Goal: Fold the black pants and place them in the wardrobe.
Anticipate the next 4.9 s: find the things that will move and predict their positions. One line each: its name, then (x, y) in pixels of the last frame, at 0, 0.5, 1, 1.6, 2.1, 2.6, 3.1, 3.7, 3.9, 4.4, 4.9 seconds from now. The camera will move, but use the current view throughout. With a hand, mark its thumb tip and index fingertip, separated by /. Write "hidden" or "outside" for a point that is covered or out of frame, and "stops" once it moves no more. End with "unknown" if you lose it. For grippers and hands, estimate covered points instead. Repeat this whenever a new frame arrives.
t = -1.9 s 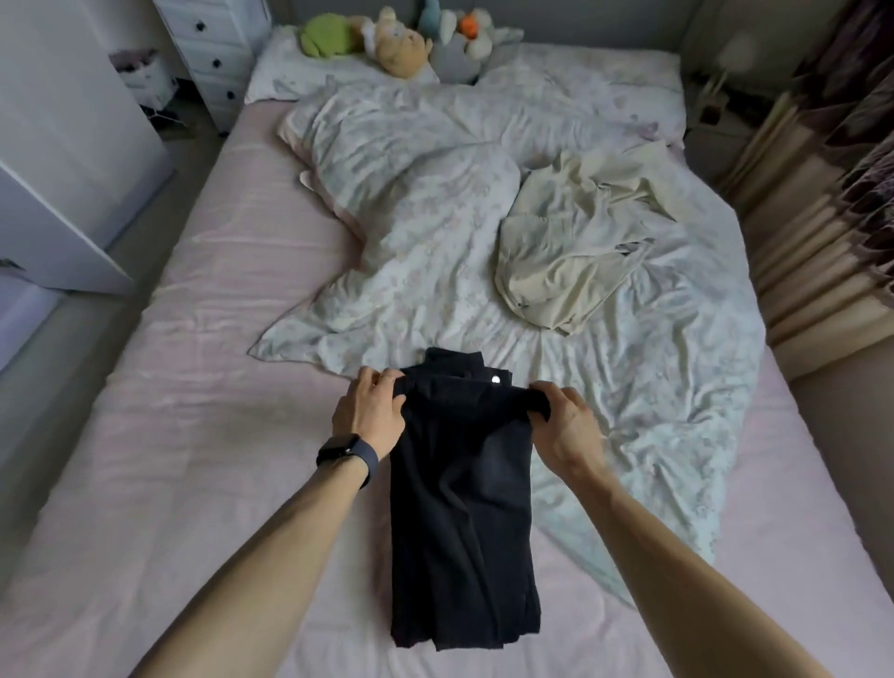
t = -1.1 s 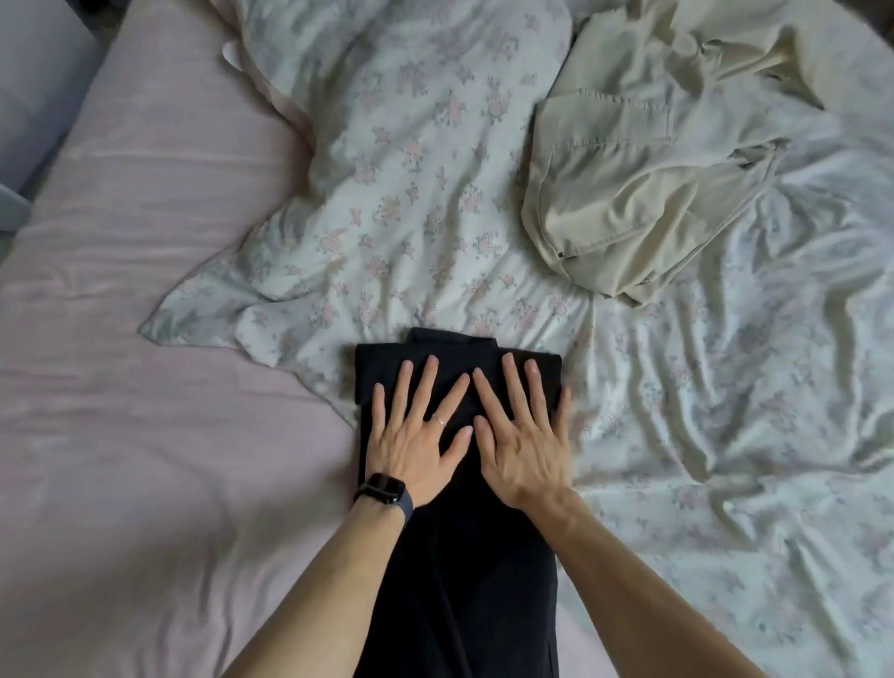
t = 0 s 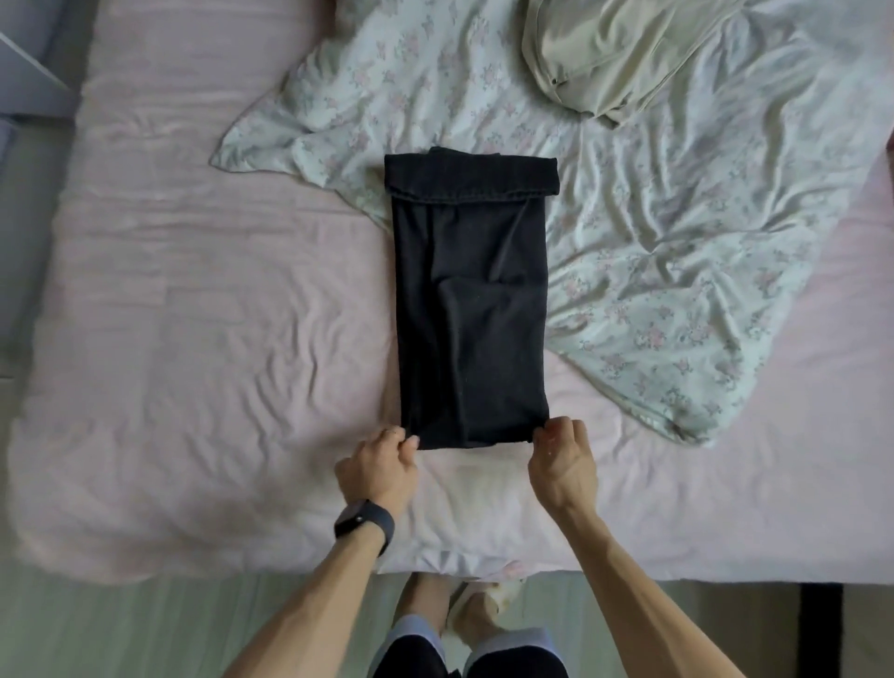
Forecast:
black pants: (471, 301) (470, 301) (485, 306) (479, 300) (489, 304) (489, 304) (491, 391) (489, 345) (487, 347) (481, 343) (358, 444)
left hand: (408, 436)/(404, 451) (449, 438)/(427, 440) (437, 428)/(423, 439) (409, 445)/(411, 451) (513, 437)/(512, 392) (477, 469)/(500, 412) (453, 519)/(485, 474) (426, 285)/(402, 270) (459, 281)/(407, 266) (463, 302)/(407, 272) (327, 427)/(257, 391)
right hand: (544, 433)/(543, 440) (527, 439)/(535, 445) (557, 435)/(568, 437) (566, 427)/(568, 442) (524, 402)/(525, 362) (552, 460)/(531, 404) (569, 514)/(547, 499) (535, 283)/(557, 264) (535, 287)/(557, 264) (493, 325)/(546, 289) (358, 433)/(400, 370)

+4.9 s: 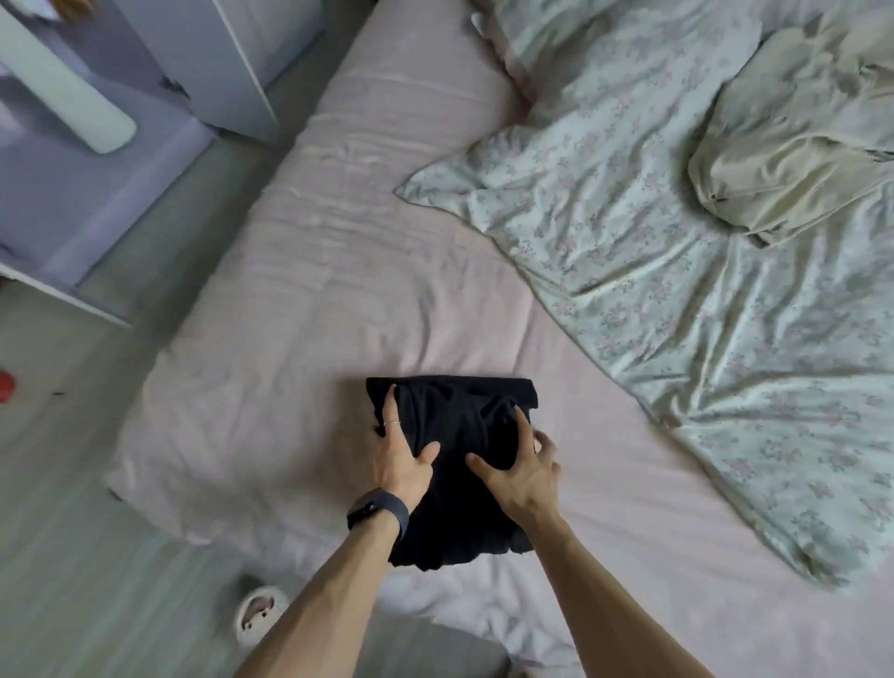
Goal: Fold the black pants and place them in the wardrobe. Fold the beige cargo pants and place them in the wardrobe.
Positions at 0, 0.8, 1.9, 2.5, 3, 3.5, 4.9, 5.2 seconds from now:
black pants: (454, 468) outside hidden outside outside hidden hidden hidden
left hand: (434, 441)/(388, 385) outside unknown
right hand: (467, 453)/(517, 406) outside unknown

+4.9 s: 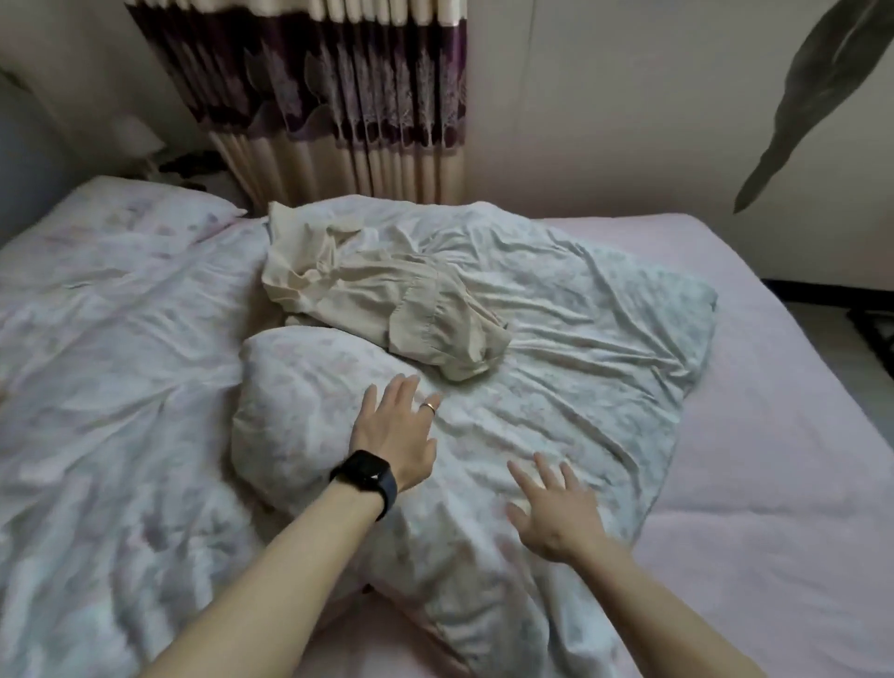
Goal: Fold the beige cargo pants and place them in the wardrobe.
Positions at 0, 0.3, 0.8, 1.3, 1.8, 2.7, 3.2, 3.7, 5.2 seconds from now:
beige cargo pants: (388, 296) (388, 296) (460, 265) outside hidden hidden hidden hidden hidden
left hand: (430, 432)/(434, 389) (450, 367)/(478, 344) (470, 160)/(484, 160) unknown
right hand: (508, 497)/(512, 455) (504, 498)/(511, 462) (484, 383)/(546, 330) unknown

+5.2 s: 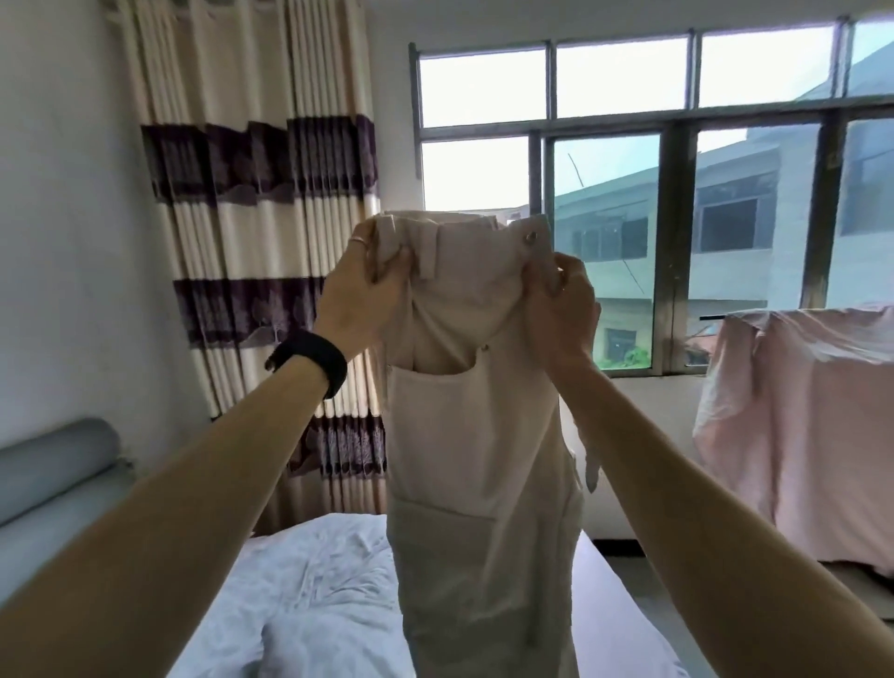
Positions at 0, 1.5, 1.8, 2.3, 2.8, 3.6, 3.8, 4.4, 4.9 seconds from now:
beige cargo pants: (478, 454) (497, 640) (492, 659) outside outside outside outside outside outside
left hand: (408, 250)/(403, 228) (463, 545)/(453, 545) (465, 561)/(446, 555) outside outside outside outside outside outside
right hand: (536, 247)/(539, 259) (516, 550)/(516, 552) (504, 581)/(507, 561) outside outside outside outside outside outside

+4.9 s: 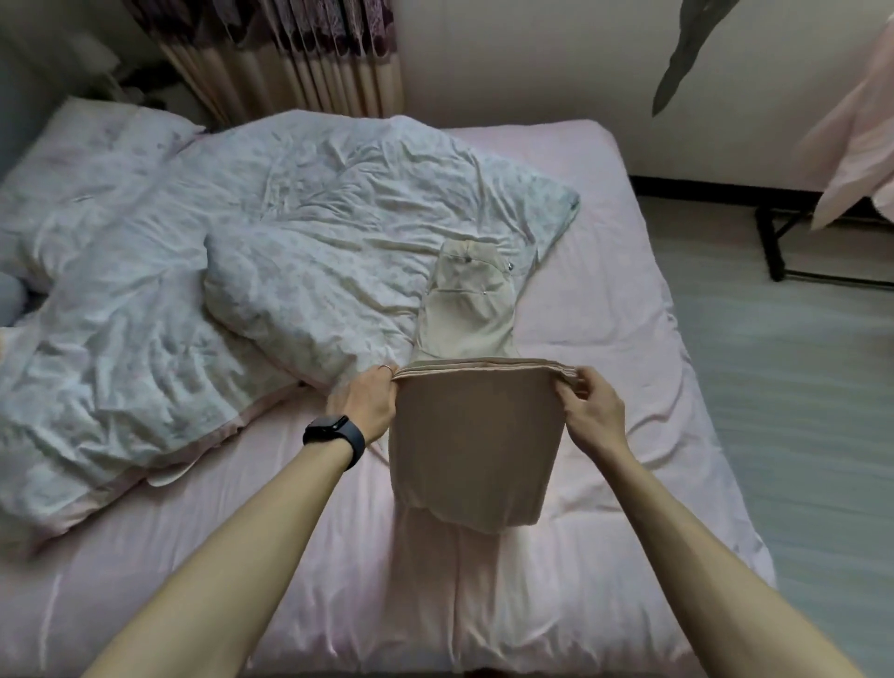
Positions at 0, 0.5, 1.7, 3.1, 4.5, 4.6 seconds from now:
beige cargo pants: (475, 405) (473, 358) (475, 333) (475, 333) (485, 555) (485, 560)
left hand: (389, 378)/(394, 381) (421, 264)/(417, 268) (455, 265)/(444, 243) (429, 427)/(447, 383) (415, 677)/(433, 645) (419, 670)/(436, 646)
right hand: (554, 379)/(554, 381) (532, 271)/(536, 287) (502, 273)/(515, 260) (493, 445)/(490, 403) outside/(515, 649) (547, 676)/(515, 650)

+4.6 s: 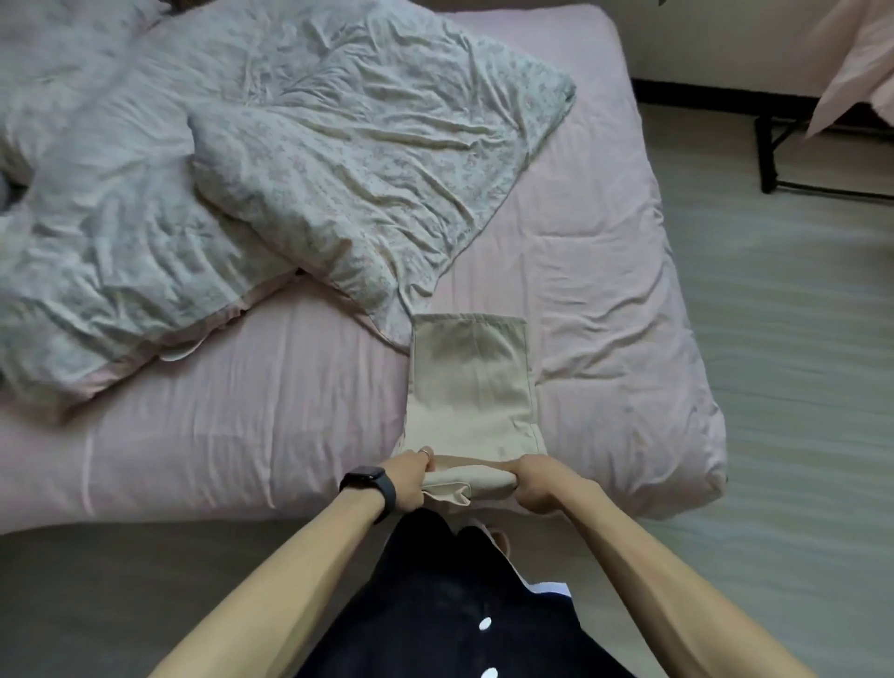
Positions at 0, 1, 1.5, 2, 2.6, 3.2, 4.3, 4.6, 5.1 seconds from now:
beige cargo pants: (471, 411) (467, 364) (468, 362) (468, 362) (466, 366) (469, 358) (421, 207) (223, 31) hidden
left hand: (413, 487)/(428, 472) (422, 315)/(409, 302) (455, 345)/(453, 317) (456, 346)/(452, 317) (443, 358)/(413, 332) (450, 355)/(423, 321) (391, 208)/(344, 162) (169, 54)/outside unknown
right hand: (521, 488)/(495, 476) (512, 313)/(524, 312) (477, 344)/(485, 320) (477, 342)/(493, 316) (485, 370)/(528, 354) (486, 366)/(533, 331) (477, 218)/(464, 174) (318, 51)/outside unknown

